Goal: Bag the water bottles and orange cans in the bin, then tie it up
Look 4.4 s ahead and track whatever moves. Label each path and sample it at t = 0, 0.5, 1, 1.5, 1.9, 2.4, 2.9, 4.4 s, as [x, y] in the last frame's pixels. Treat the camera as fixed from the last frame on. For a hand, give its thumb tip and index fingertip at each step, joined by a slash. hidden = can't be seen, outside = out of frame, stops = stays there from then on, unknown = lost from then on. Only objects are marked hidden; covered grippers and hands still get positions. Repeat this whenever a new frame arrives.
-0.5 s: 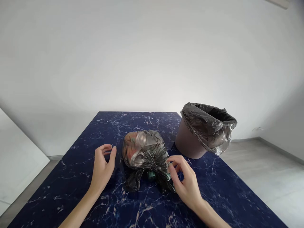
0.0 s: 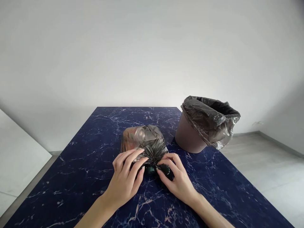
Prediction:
left hand: [141, 167]/[149, 160] [141, 163]/[144, 160] [138, 161]/[140, 162] [133, 158]/[135, 160] [129, 154]/[130, 156] [122, 148]/[123, 150] [118, 149]/[118, 143] [128, 156]/[130, 151]
right hand: [161, 170]/[159, 165] [159, 171]/[158, 168] [160, 168]/[160, 169] [164, 162]/[165, 164] [168, 157]/[169, 161] [175, 153]/[174, 155] [175, 156]/[174, 156] [154, 184]/[148, 175]

